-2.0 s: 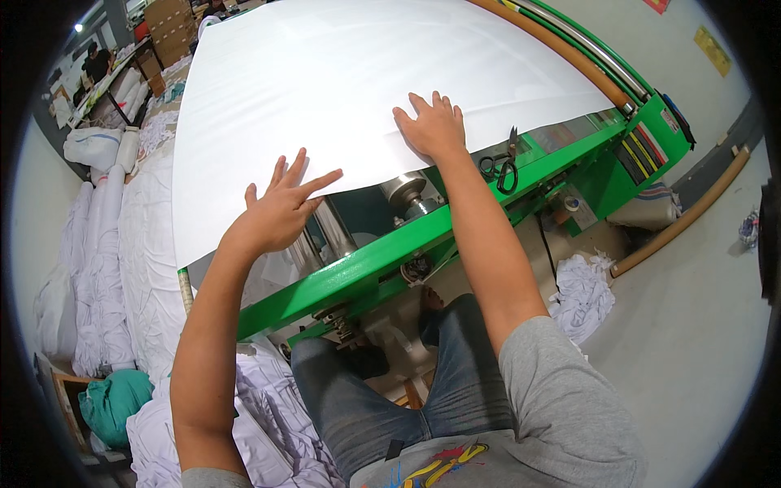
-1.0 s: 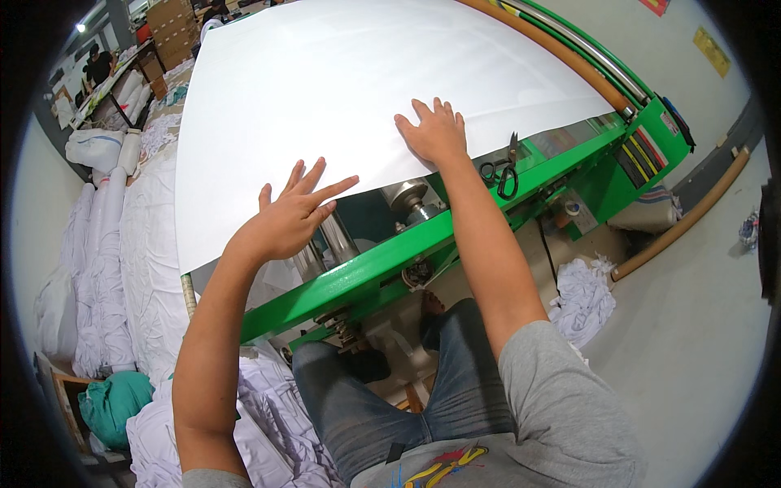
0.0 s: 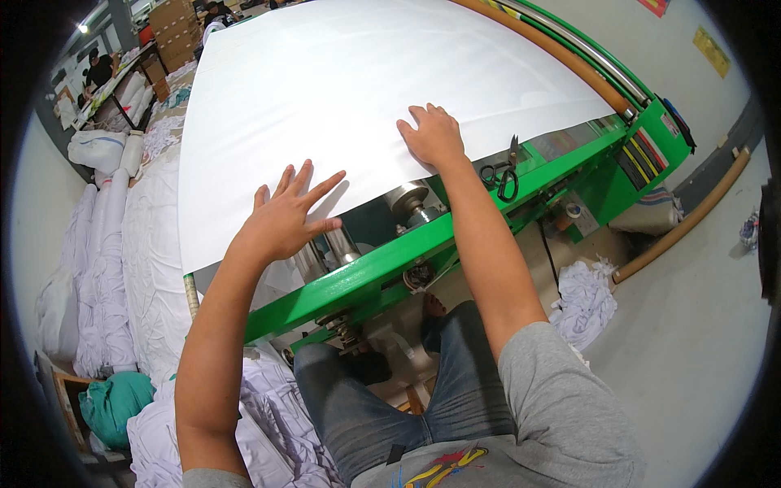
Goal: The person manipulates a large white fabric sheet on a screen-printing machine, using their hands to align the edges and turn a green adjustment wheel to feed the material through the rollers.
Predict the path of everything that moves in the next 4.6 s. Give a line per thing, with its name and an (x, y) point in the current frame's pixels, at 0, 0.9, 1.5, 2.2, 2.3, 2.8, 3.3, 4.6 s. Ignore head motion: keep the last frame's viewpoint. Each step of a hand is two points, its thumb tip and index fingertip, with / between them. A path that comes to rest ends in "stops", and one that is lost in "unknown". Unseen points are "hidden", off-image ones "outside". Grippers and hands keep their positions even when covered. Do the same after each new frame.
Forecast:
left hand: (341, 221)/(340, 177) (310, 208)/(329, 184) (316, 200)/(320, 196) (327, 213)/(323, 212) (326, 213)/(321, 214) (305, 230)/(323, 175) (308, 226)/(328, 182) (324, 219)/(332, 188)
right hand: (400, 123)/(414, 107) (399, 123)/(409, 113) (401, 124)/(413, 118) (402, 127)/(424, 108) (404, 127)/(425, 109) (408, 121)/(430, 105) (415, 119)/(433, 107) (409, 122)/(427, 112)

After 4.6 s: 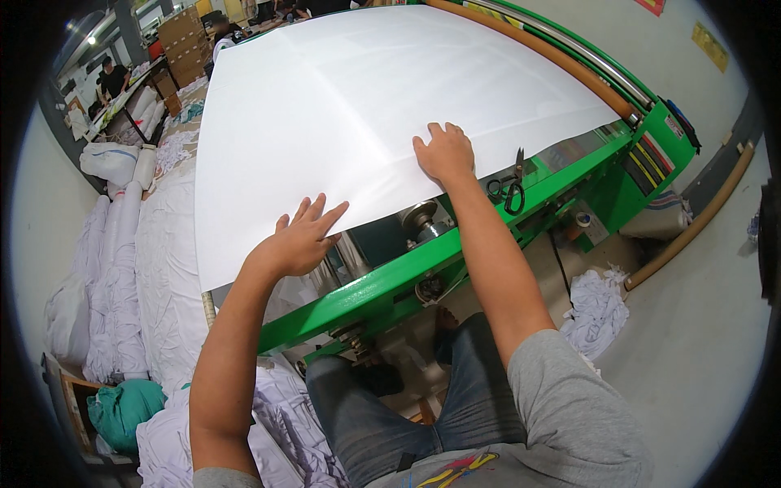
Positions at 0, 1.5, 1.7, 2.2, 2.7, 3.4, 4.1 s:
left hand: (337, 235)/(344, 204) (350, 247)/(344, 208) (349, 248)/(344, 209) unknown

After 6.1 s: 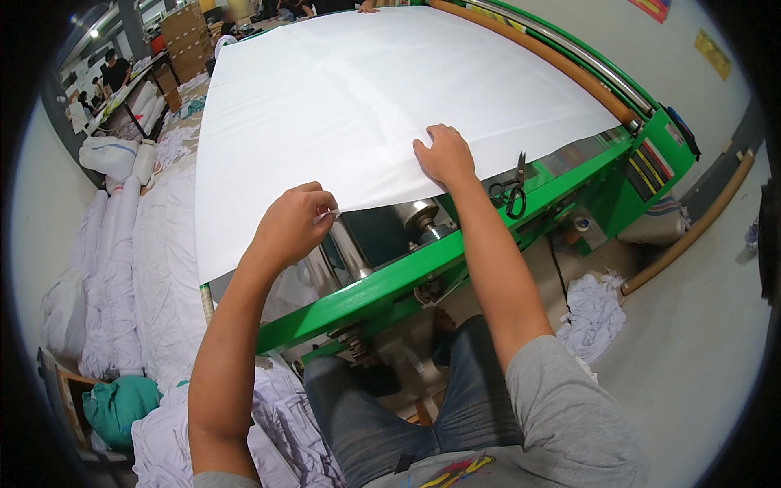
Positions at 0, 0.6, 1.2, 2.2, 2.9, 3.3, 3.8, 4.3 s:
large white fabric sheet: (383, 109) (385, 108) (360, 102) (333, 105) (332, 103) (333, 105) (340, 94) (353, 91)
left hand: (329, 214)/(331, 214) (330, 219)/(331, 219) (336, 218)/(328, 216) (245, 244)/(214, 208) (229, 291)/(220, 277) (206, 305)/(210, 295) (332, 234)/(326, 189) (312, 223)/(311, 212)
right hand: (417, 142)/(432, 132) (419, 141)/(434, 132) (422, 140)/(436, 129) (412, 176)/(427, 155) (419, 172)/(434, 154) (418, 171)/(434, 163) (409, 174)/(431, 155) (407, 172)/(428, 151)

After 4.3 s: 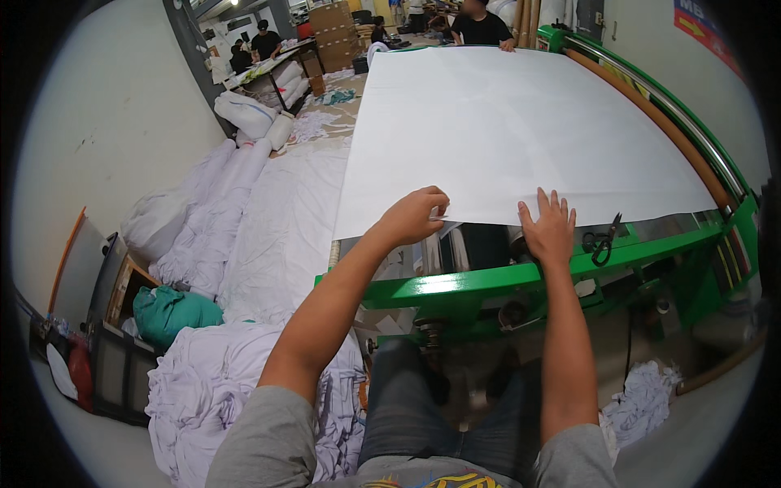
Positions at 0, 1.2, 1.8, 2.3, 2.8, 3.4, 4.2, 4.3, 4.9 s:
large white fabric sheet: (494, 128) (521, 131) stops
right hand: (523, 206)/(544, 194) (514, 222)/(526, 197) (534, 214)/(534, 203) (531, 212)/(534, 213) (534, 214)/(534, 209) (535, 215)/(536, 199) (535, 213)/(541, 203) (535, 212)/(540, 204) (534, 212)/(534, 206)

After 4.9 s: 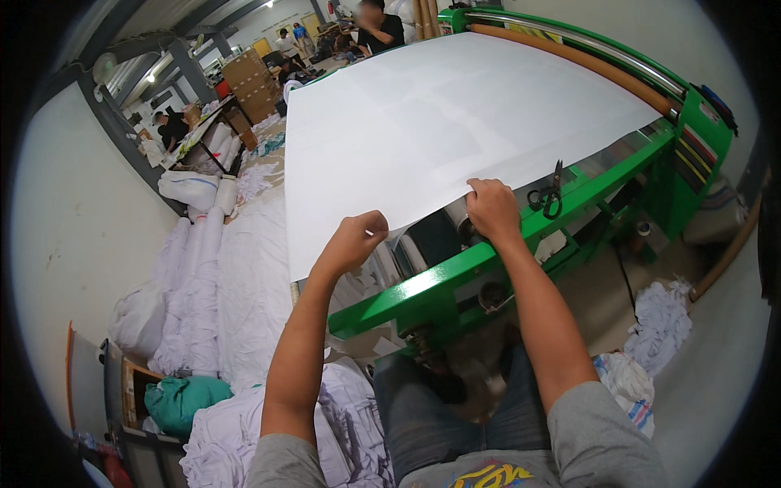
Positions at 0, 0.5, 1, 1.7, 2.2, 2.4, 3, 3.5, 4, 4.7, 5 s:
large white fabric sheet: (433, 123) (430, 125) (421, 138) (403, 145) (439, 154) (427, 163) (396, 167) (400, 170) (402, 178) (411, 177) (428, 186)
spring-loaded metal adjustment wheel: (423, 350) (423, 350) (423, 350) (423, 350) (423, 350) (423, 350) (444, 362) (438, 358) stops
left hand: (383, 232)/(383, 230) (385, 226)/(386, 222) (386, 236)/(387, 219) (382, 203)/(380, 196) (412, 193)/(415, 188) (407, 197)/(412, 192) (394, 219)/(396, 215) (396, 220)/(392, 216) (388, 222)/(383, 221) stops
right hand: (472, 192)/(471, 186) (471, 193)/(475, 191) (475, 190)/(480, 186) (486, 175)/(491, 169) (500, 167)/(503, 163) (506, 231)/(513, 215) (450, 345)/(450, 347) (430, 360)/(434, 364) (425, 365)/(431, 367) stops

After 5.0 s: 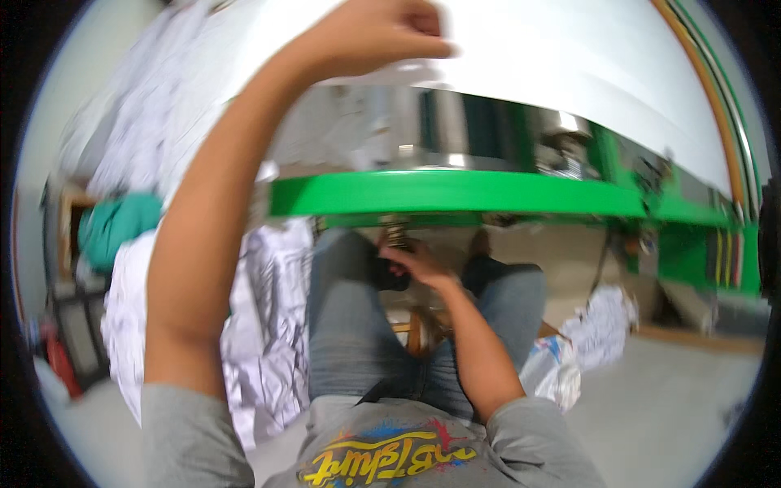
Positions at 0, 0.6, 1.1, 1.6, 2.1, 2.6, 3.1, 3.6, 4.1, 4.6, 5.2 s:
large white fabric sheet: (537, 43) (585, 23) (590, 23) (585, 14) (581, 13) (577, 15) stops
spring-loaded metal adjustment wheel: (395, 248) (377, 238) (382, 240) stops
left hand: (443, 53)/(427, 46) (395, 78)/(399, 63) (402, 79)/(388, 75) (403, 85)/(392, 82) (405, 84)/(392, 78) (404, 85)/(391, 79) (402, 88)/(391, 78) (397, 92)/(388, 78) (400, 93)/(389, 79) (403, 86)/(392, 77) (398, 84)/(389, 73)
right hand: (379, 253)/(382, 252) (371, 243)/(374, 241) (367, 258)/(381, 239) (369, 259)/(387, 238) (369, 258)/(385, 235) (370, 259)/(384, 236) (370, 259)/(387, 239) (371, 260)/(387, 239) stops

